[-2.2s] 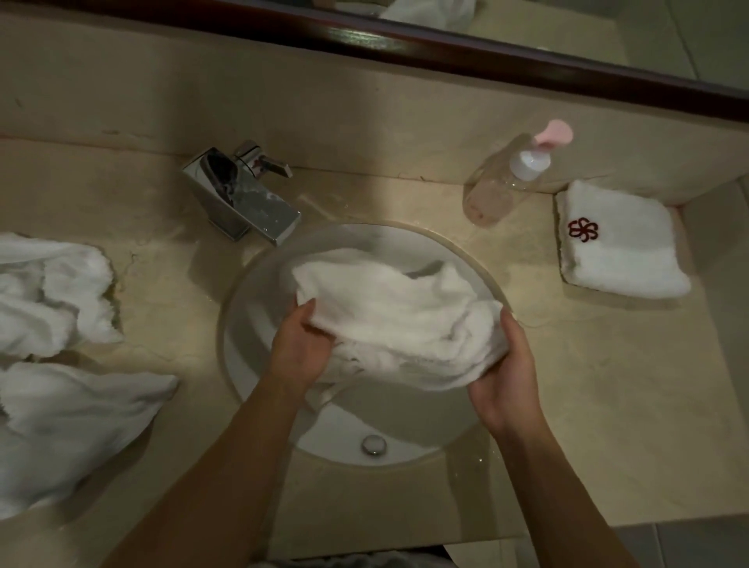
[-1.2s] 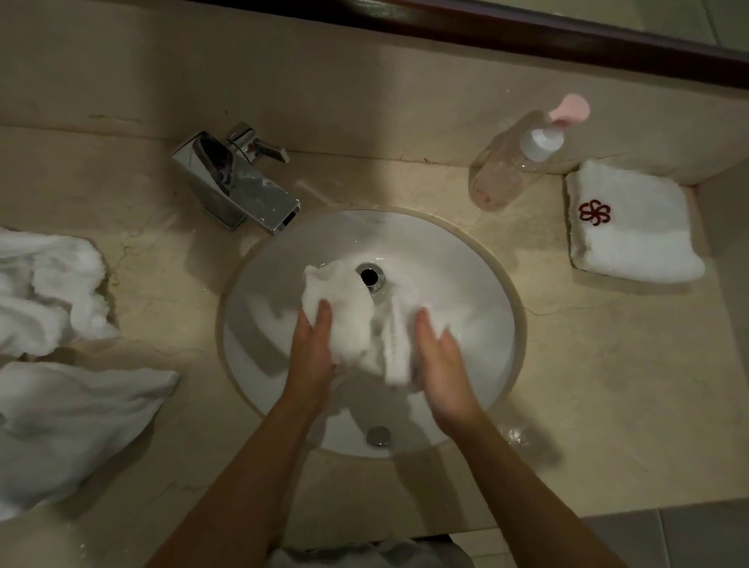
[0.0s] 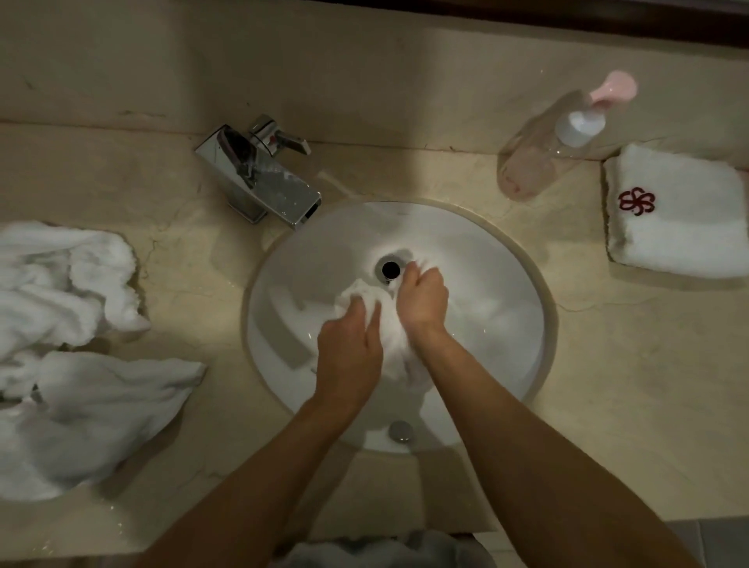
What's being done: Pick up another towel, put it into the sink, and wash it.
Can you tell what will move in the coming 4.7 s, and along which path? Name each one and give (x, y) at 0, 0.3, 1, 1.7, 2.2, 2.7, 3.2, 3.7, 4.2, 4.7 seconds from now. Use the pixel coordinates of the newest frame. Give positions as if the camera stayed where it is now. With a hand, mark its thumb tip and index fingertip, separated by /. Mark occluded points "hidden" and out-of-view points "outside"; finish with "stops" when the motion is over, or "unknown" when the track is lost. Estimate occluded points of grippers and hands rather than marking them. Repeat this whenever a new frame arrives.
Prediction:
white towel with dark flower emblem: (386, 328) (362, 312) (341, 324) (391, 309) (400, 337) (410, 328) (365, 331) (386, 340) (353, 337) (373, 336)
left hand: (373, 299)/(369, 312) (355, 277)/(371, 290) (348, 257)/(355, 275) (399, 318)/(369, 296) (363, 322)/(384, 339) (335, 305)/(355, 302) (357, 285)/(367, 297) (389, 281)/(394, 316) (352, 253)/(380, 288) (340, 327)/(360, 317)
right hand: (416, 259)/(411, 282) (373, 272)/(370, 299) (361, 283)/(359, 302) (450, 295)/(428, 294) (433, 321)/(441, 325) (494, 291)/(457, 289) (365, 284)/(356, 313) (415, 279)/(399, 297) (372, 287)/(363, 307) (408, 331)/(392, 334)

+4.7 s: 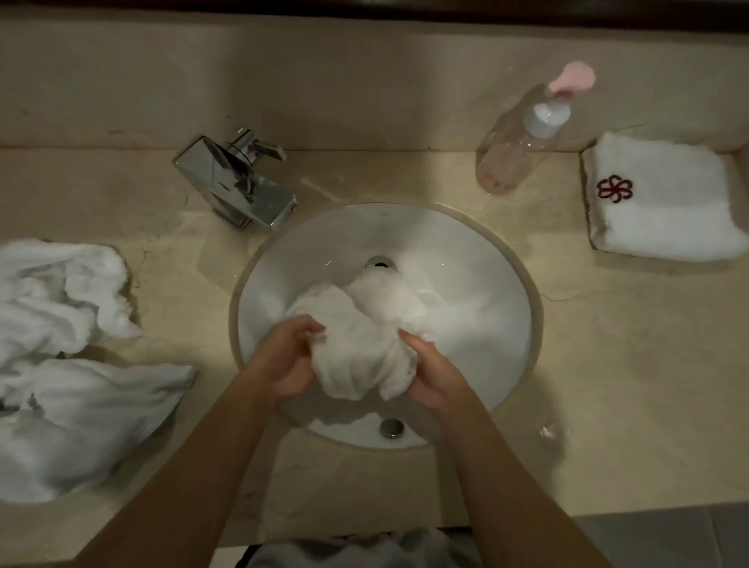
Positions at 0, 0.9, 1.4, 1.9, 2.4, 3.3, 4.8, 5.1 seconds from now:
white towel with dark flower emblem: (360, 334) (356, 333) (361, 326) (352, 344) (359, 352) (367, 358) (346, 333) (351, 330)
left hand: (325, 326)/(345, 315) (347, 297)/(371, 307) (329, 273)/(349, 280) (326, 301)/(341, 304) (346, 318)/(372, 330) (357, 357)/(351, 366) (335, 311)/(360, 329) (353, 329)/(363, 366)
right hand: (395, 328)/(382, 332) (370, 278)/(361, 299) (399, 283)/(379, 293) (376, 318)/(370, 326) (376, 295)/(360, 314) (384, 371)/(377, 369) (364, 308)/(350, 327) (373, 308)/(365, 322)

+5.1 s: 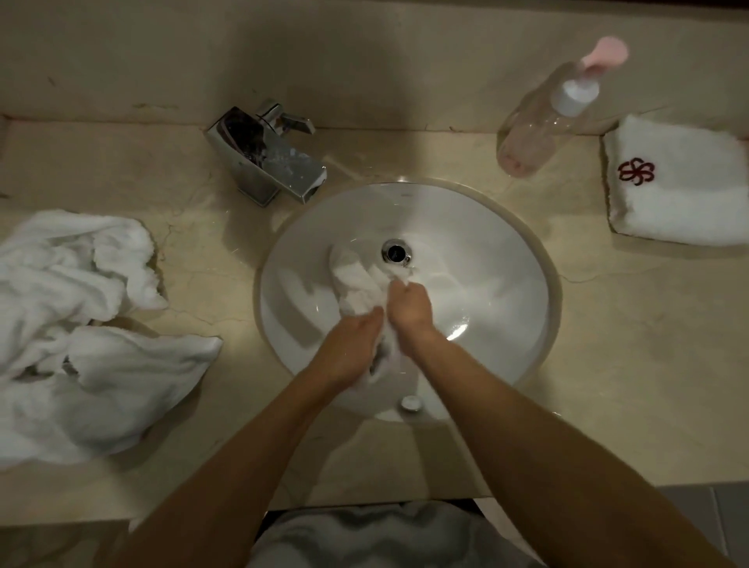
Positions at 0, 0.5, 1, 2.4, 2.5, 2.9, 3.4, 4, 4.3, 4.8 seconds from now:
white towel with dark flower emblem: (372, 307) (418, 334) (542, 279) (378, 272) (375, 268) (369, 286) (403, 288) (351, 258) (352, 285) (358, 273)
left hand: (376, 305)/(385, 341) (405, 287)/(425, 292) (445, 244)/(456, 230) (332, 132)/(317, 139) (321, 130)/(309, 144) (322, 119)/(315, 133) (367, 286)/(378, 247) (330, 262)/(336, 261) (321, 272)/(325, 267) (325, 254)/(342, 261)
right hand: (393, 286)/(383, 301) (418, 304)/(407, 315) (609, 274)/(566, 251) (343, 236)/(361, 216) (341, 226)/(358, 211) (367, 248)/(374, 265) (412, 258)/(418, 260) (314, 268)/(325, 272) (374, 243)/(370, 259) (392, 221)/(357, 250)

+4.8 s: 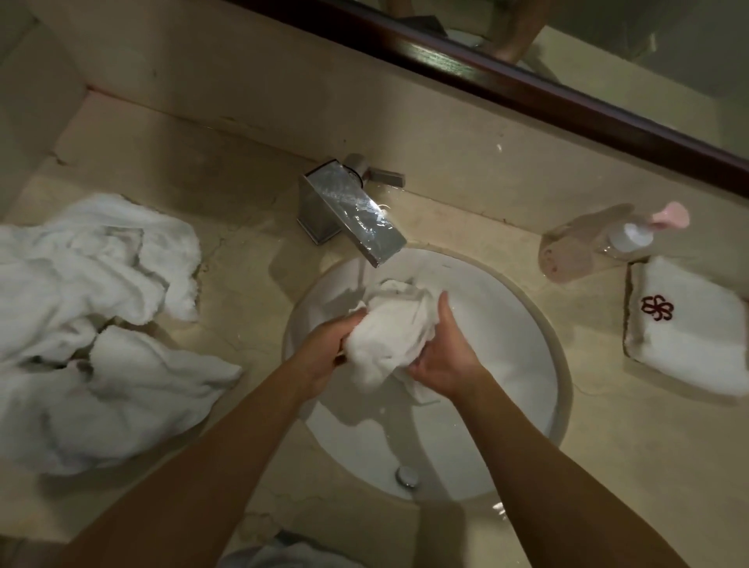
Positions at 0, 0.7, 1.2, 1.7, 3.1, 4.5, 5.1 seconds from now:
white towel with dark flower emblem: (391, 334) (398, 351) (416, 346) (383, 327) (371, 338) (358, 341) (369, 332)
left hand: (368, 309)/(378, 316) (339, 311)/(364, 323) (349, 306)/(362, 315) (374, 315)/(380, 326) (363, 281)/(371, 308) (339, 308)/(350, 316) (357, 279)/(368, 285)
right hand: (437, 293)/(393, 309) (461, 327)/(434, 326) (475, 339)/(452, 333) (360, 290)/(365, 286) (374, 282)/(369, 293) (354, 296)/(357, 308) (357, 267)/(355, 282)

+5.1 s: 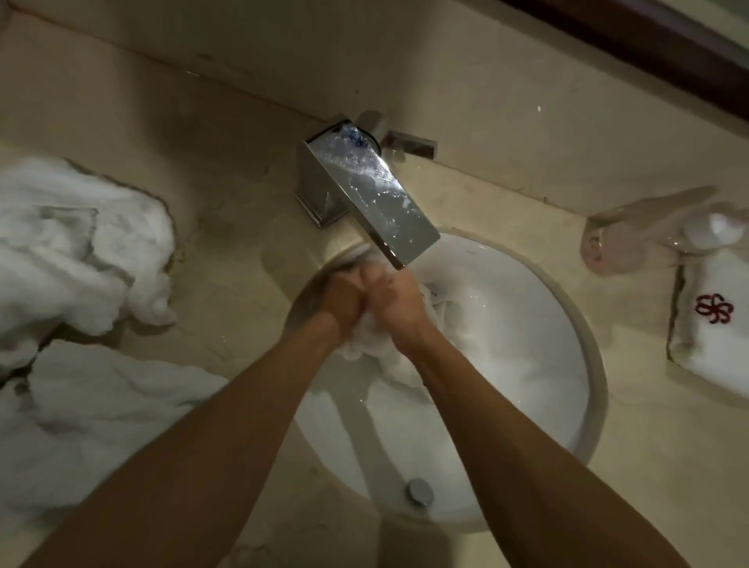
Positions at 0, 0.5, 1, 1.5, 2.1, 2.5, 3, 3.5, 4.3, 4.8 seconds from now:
white towel with dark flower emblem: (380, 331) (389, 343) (404, 357) (397, 339) (387, 343) (381, 343) (397, 358) (400, 345) (376, 338) (388, 326)
left hand: (367, 268)/(381, 277) (375, 300)/(389, 316) (373, 323)/(386, 342) (391, 261)/(399, 282) (396, 272)/(399, 305) (357, 311)/(357, 328) (391, 327)/(417, 345) (373, 316)/(391, 329) (362, 272)/(380, 273) (385, 292)/(396, 301)
right hand: (368, 255)/(364, 271) (405, 269)/(404, 282) (432, 356)/(400, 354) (403, 253)/(390, 272) (408, 291)/(390, 305) (411, 304)/(401, 308) (427, 327)/(410, 335) (419, 313)/(399, 322) (373, 260)/(368, 272) (412, 266)/(402, 279)

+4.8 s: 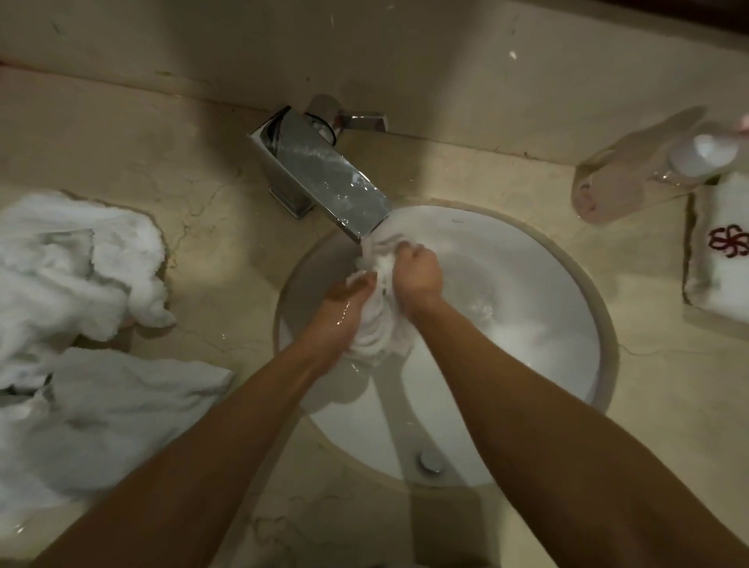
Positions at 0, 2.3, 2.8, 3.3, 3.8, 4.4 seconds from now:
white towel with dark flower emblem: (380, 305) (366, 324) (393, 341) (385, 326) (370, 316) (384, 310)
left hand: (368, 271)/(380, 278) (343, 306)/(349, 307) (348, 294)/(374, 311) (370, 257)/(378, 272) (367, 263)/(382, 269) (383, 276)/(392, 295)
right hand: (398, 243)/(393, 258) (382, 311)/(367, 305) (425, 320)/(416, 314) (370, 241)/(361, 263) (380, 248)/(367, 265) (394, 234)/(388, 250)

